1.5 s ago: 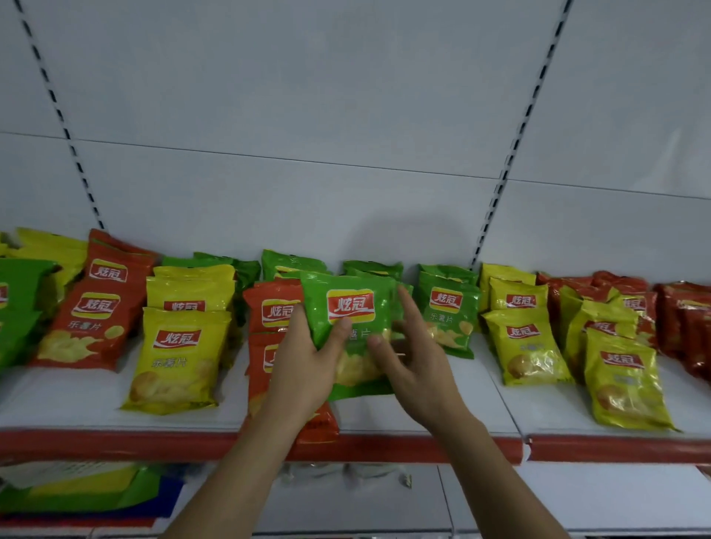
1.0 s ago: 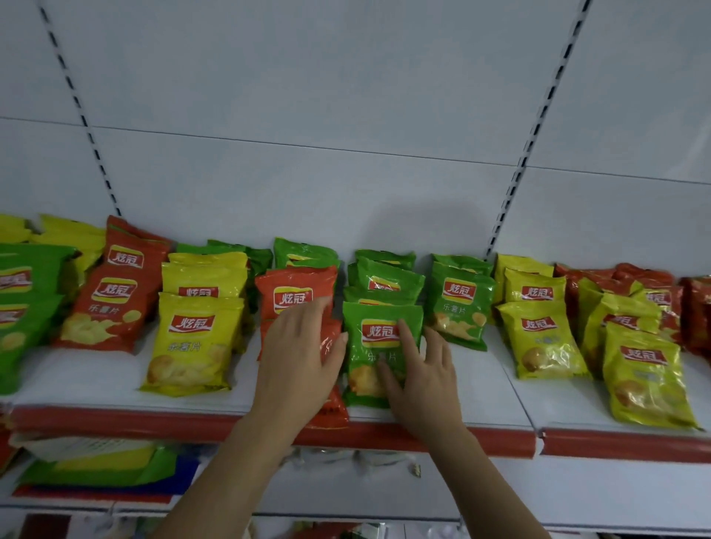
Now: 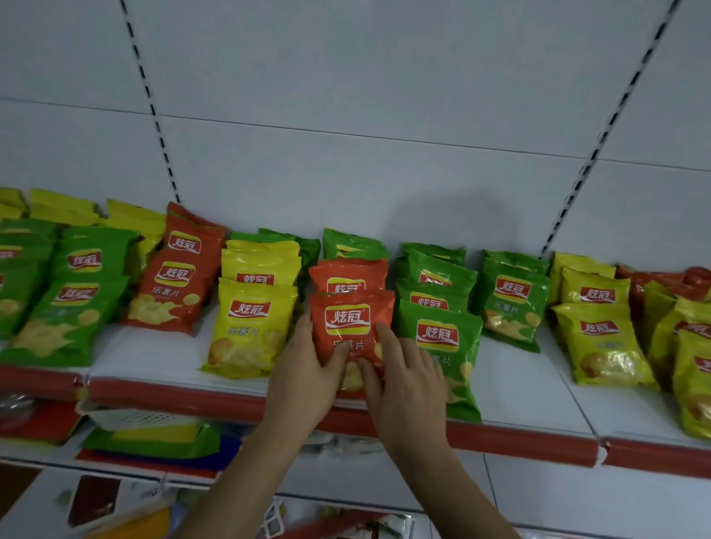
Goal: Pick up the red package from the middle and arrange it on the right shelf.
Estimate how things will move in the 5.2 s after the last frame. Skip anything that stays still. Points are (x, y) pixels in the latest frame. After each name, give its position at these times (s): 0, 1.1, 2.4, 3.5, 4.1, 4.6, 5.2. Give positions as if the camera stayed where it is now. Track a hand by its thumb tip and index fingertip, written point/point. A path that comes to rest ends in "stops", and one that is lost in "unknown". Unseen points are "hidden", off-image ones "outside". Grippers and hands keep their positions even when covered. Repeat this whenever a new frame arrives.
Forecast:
red chip bag: (351, 339) (270, 286) (215, 235) outside outside outside outside
red chip bag: (348, 280) (379, 258) (278, 271) outside outside outside outside
red chip bag: hidden (333, 285) (357, 269) outside outside outside outside
left hand: (351, 341)/(329, 312) (281, 285)/(264, 271) (275, 276)/(234, 245) outside/(689, 321) outside outside outside
right hand: (363, 360)/(381, 329) (392, 285)/(420, 249) (353, 291)/(369, 254) outside outside outside outside

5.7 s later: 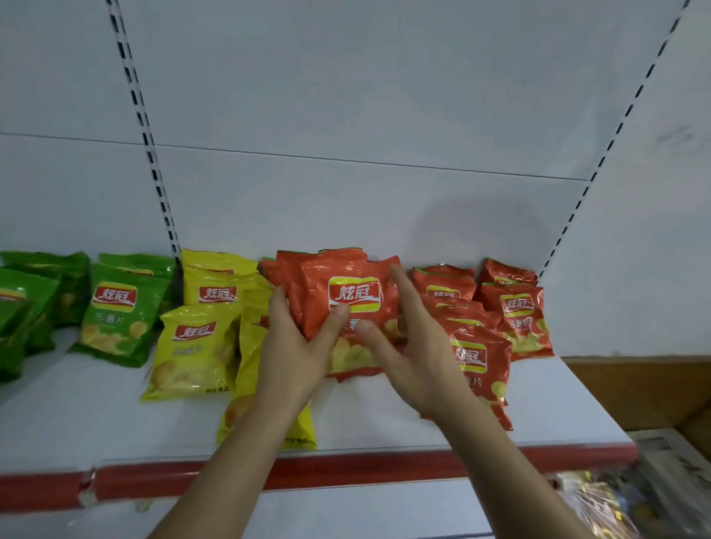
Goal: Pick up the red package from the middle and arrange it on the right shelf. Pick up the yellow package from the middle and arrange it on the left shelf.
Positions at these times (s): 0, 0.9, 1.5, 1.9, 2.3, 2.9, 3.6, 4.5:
red chip bag: (298, 278) (322, 326) (378, 366) (376, 375) stops
red chip bag: (353, 313) (381, 334) (374, 312) stops
red chip bag: (370, 302) (371, 284) stops
yellow chip bag: (267, 406) (267, 406) (267, 406) (267, 406) (278, 375) (158, 362) (134, 331) (78, 327)
yellow chip bag: (286, 315) (286, 315) (286, 315) (286, 315) (286, 315) (301, 338) (234, 334) (187, 327)
yellow chip bag: hidden hidden (298, 298) (298, 298) (298, 298) (298, 298) (298, 298) (287, 325)
left hand: (345, 305)/(304, 283) (318, 323)/(298, 306) (346, 362)/(316, 325) (294, 386)/(256, 352) (291, 384)/(230, 354) (170, 374)/(155, 359) (195, 337)/(196, 319) (145, 323)/(133, 313)
right hand: (367, 320)/(392, 268) (383, 333)/(400, 302) (384, 379)/(401, 335) (373, 381)/(392, 335) (338, 386)/(350, 349) (300, 378)/(296, 358) (216, 402)/(222, 359) (300, 345)/(293, 313)

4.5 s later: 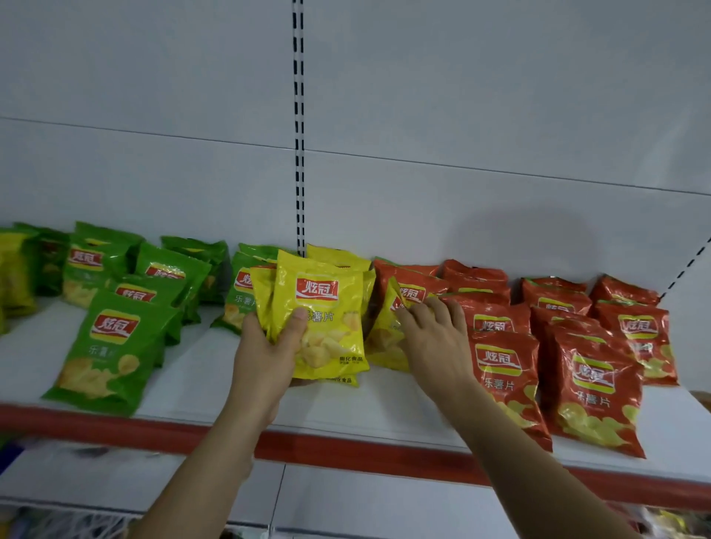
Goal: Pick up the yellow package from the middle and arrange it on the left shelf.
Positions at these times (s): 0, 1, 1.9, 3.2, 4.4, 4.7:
yellow chip bag: (263, 306) (127, 297) outside outside outside outside
yellow chip bag: (319, 315) (175, 305) outside outside outside outside
yellow chip bag: (398, 322) (234, 318) outside outside outside outside
left hand: (305, 307)/(283, 297) (219, 318)/(183, 303) outside outside outside outside
right hand: (408, 343)/(403, 312) (230, 348)/(275, 256) outside outside outside outside

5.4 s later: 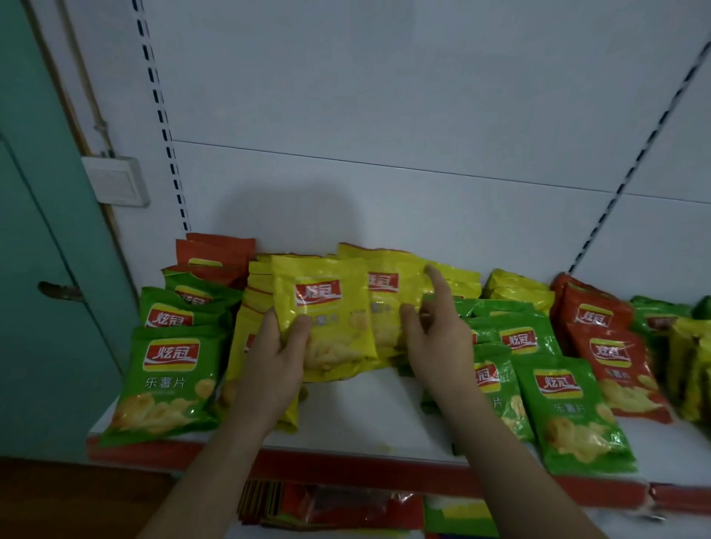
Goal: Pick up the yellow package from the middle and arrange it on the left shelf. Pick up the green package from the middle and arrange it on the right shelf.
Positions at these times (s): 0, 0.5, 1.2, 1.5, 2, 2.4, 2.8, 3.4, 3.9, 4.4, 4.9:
yellow chip bag: (322, 315) (286, 312) (359, 338) (363, 360) stops
yellow chip bag: (391, 298) (367, 320) (370, 311) stops
green chip bag: (494, 395) (494, 395) (494, 395) (494, 395) (494, 395) (473, 383) (475, 374) (417, 359) (405, 339) (363, 301) (341, 303)
green chip bag: (460, 336) (460, 336) (460, 336) (460, 336) (460, 336) (460, 336) (460, 336) (463, 349) (512, 317) (419, 335) (395, 340)
green chip bag: (442, 313) (442, 313) (442, 313) (442, 313) (442, 313) (442, 313) (442, 313) (442, 313) (442, 313) (442, 313) (434, 335)
left hand: (302, 315)/(305, 299) (263, 313)/(270, 300) (350, 337)/(321, 301) (354, 362)/(342, 330) (354, 396)/(341, 362) (384, 407)/(373, 367) (451, 393)/(431, 358) (397, 350)/(385, 337) (390, 333)/(382, 322) (418, 322)/(379, 299) (390, 330)/(358, 310)
right hand: (408, 309)/(425, 270) (370, 357)/(384, 326) (365, 361)/(381, 310) (365, 386)/(378, 343) (364, 395)/(376, 352) (440, 405)/(473, 364) (461, 407)/(484, 372) (454, 379)/(479, 343) (518, 343)/(532, 307) (488, 348)/(484, 315) (439, 345)/(446, 302)

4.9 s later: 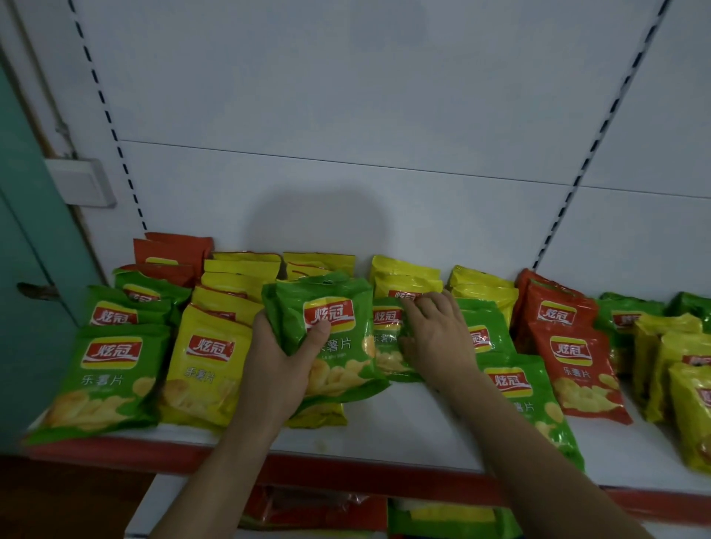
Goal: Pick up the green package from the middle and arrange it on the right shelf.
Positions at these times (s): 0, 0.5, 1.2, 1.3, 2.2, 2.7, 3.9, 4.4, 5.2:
green chip bag: (274, 300) (277, 307) (339, 295) (369, 300) outside outside outside outside outside
green chip bag: (331, 337) (336, 343) (387, 337) (411, 346) outside outside outside outside outside
green chip bag: (391, 333) (393, 313) (472, 340) (491, 353) outside outside outside outside outside
left hand: (324, 326)/(298, 307) (329, 332)/(300, 309) (386, 326)/(344, 296) (417, 339)/(376, 304) outside outside outside outside outside
right hand: (398, 343)/(406, 299) (399, 326)/(410, 295) (499, 350)/(519, 296) (520, 367)/(548, 312) outside outside outside outside outside

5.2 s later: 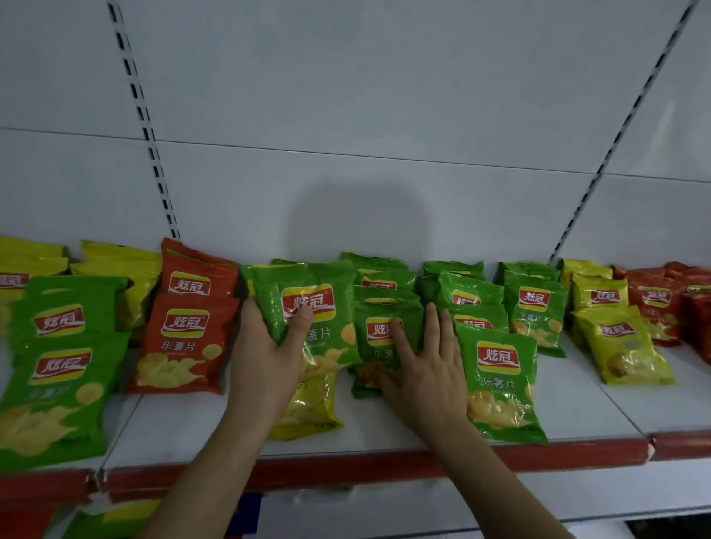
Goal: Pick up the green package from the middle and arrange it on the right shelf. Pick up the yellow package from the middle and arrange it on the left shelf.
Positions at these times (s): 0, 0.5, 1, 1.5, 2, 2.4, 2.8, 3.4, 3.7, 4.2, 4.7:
green chip bag: (306, 317) (360, 334) (400, 366) (394, 372) stops
green chip bag: (386, 345) (387, 329) (389, 313) stops
yellow chip bag: (306, 402) (306, 402) (306, 402) (306, 402) (288, 376) (235, 362) (189, 350) (175, 318) (157, 301) (79, 317) outside
yellow chip bag: (292, 313) (292, 313) (292, 313) (292, 313) (292, 313) (292, 313) (288, 333) (235, 339) (216, 332) (158, 341) (27, 375)
yellow chip bag: (287, 287) (287, 287) (287, 287) (287, 287) (287, 287) (287, 287) (287, 287) (287, 287) (306, 320) (298, 334) (208, 312)
left hand: (306, 310)/(285, 296) (344, 327)/(335, 310) (383, 385)/(367, 340) (346, 374)/(328, 329) (290, 386)/(261, 348) (234, 367)/(221, 343) (184, 352)/(163, 326) (217, 330)/(207, 312) (227, 330)/(189, 305) (161, 336)/(117, 328) outside
right hand: (374, 367)/(399, 320) (390, 348)/(419, 292) (400, 392)/(417, 347) (388, 392)/(407, 347) (302, 417)/(315, 379) (291, 395)/(301, 357) (294, 364)/(327, 315) (255, 372)/(269, 323) (275, 346)/(287, 313) (297, 354)/(311, 309) (198, 351)/(188, 306)

